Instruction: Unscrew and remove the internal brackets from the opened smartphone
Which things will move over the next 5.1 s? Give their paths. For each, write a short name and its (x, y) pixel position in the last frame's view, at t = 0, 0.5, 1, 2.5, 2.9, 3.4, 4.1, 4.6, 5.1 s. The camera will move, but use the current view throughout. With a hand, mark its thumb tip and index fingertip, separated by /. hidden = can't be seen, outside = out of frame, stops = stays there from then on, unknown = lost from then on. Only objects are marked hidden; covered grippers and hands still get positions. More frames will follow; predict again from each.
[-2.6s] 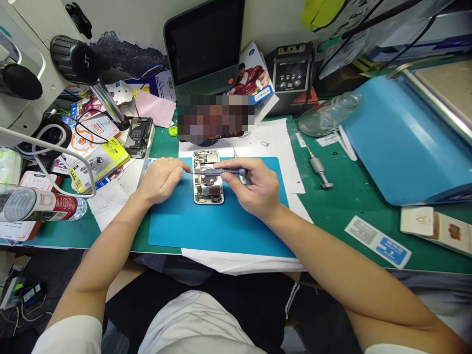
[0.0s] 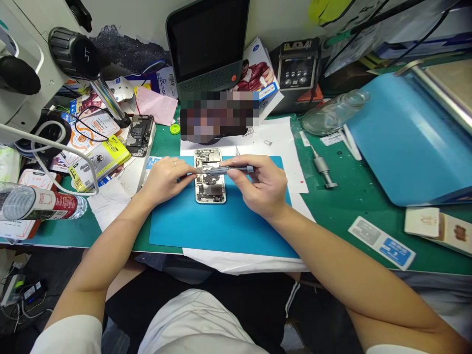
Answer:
gray precision screwdriver: (225, 170) (225, 171) (226, 171) (234, 162) (245, 155) (250, 153) (238, 165) (234, 164) (239, 156)
left hand: (197, 175)/(196, 174) (197, 174)/(197, 174) (196, 174)/(197, 174) (206, 183)/(202, 170) (204, 198)/(210, 177) unknown
right hand: (227, 173)/(229, 163) (227, 173)/(228, 164) (227, 173)/(229, 163) (235, 165)/(240, 147) (250, 149)/(258, 126) (257, 147)/(266, 126) (245, 162)/(251, 134) (244, 153)/(241, 133) (237, 151)/(245, 130)

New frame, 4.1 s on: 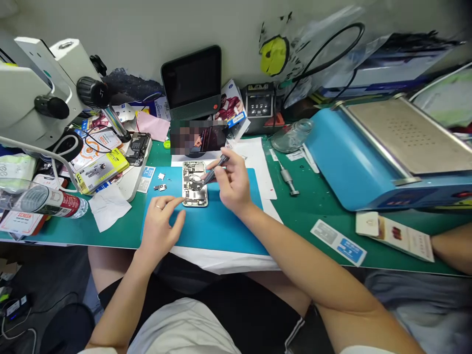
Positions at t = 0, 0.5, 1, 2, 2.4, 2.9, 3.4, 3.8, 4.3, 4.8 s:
gray precision screwdriver: (212, 172) (211, 172) (216, 166) (192, 183) (192, 183) (186, 187) stops
left hand: (184, 210)/(189, 198) (177, 222)/(186, 208) (181, 222)/(187, 205) (202, 228)/(190, 202) (201, 227)/(190, 202) (200, 226)/(190, 202) stops
right hand: (217, 170)/(220, 150) (217, 163)/(216, 149) (213, 163)/(221, 147) (191, 191)/(189, 172) (190, 191)/(188, 171) (189, 194)/(182, 175) (186, 194)/(179, 178) (188, 191)/(177, 179) stops

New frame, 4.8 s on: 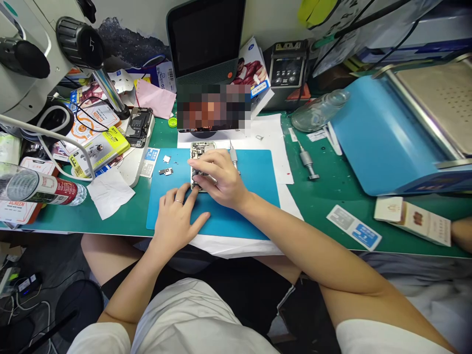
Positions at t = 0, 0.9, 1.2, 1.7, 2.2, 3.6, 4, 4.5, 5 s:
gray precision screwdriver: (195, 171) (196, 170) (194, 175) (195, 173) (196, 172) (221, 151) (222, 149) stops
right hand: (197, 174)/(187, 161) (197, 175)/(187, 161) (199, 176)/(190, 162) (202, 174)/(189, 157) (199, 173)/(184, 159) (225, 153)/(214, 154) (230, 156)/(218, 161) (232, 156)/(218, 157) (224, 152)/(228, 144)

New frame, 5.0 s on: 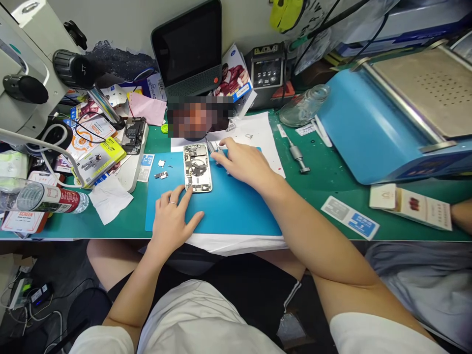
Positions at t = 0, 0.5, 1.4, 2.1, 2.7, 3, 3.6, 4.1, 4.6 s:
gray precision screwdriver: (214, 148) (216, 151) hidden (240, 145) stops
gray precision screwdriver: hidden (223, 163) (225, 147) (210, 159) (204, 166) stops
right hand: (215, 154)/(219, 146) (221, 152)/(214, 147) (220, 151)/(214, 144) (206, 167)/(204, 147) (200, 174)/(202, 155) (199, 172)/(203, 150) stops

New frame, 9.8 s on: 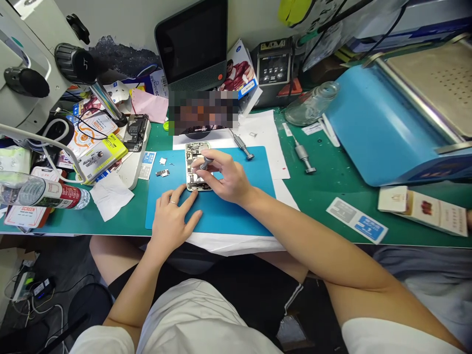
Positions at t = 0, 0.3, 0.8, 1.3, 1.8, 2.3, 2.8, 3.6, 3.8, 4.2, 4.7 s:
gray precision screwdriver: (204, 165) (200, 168) (195, 171) (195, 170) (193, 176) stops
right hand: (200, 174)/(200, 154) (197, 177)/(197, 158) (194, 181)/(190, 162) (193, 181)/(190, 162) (195, 182)/(187, 166) (193, 181)/(182, 168) (192, 181)/(184, 164) stops

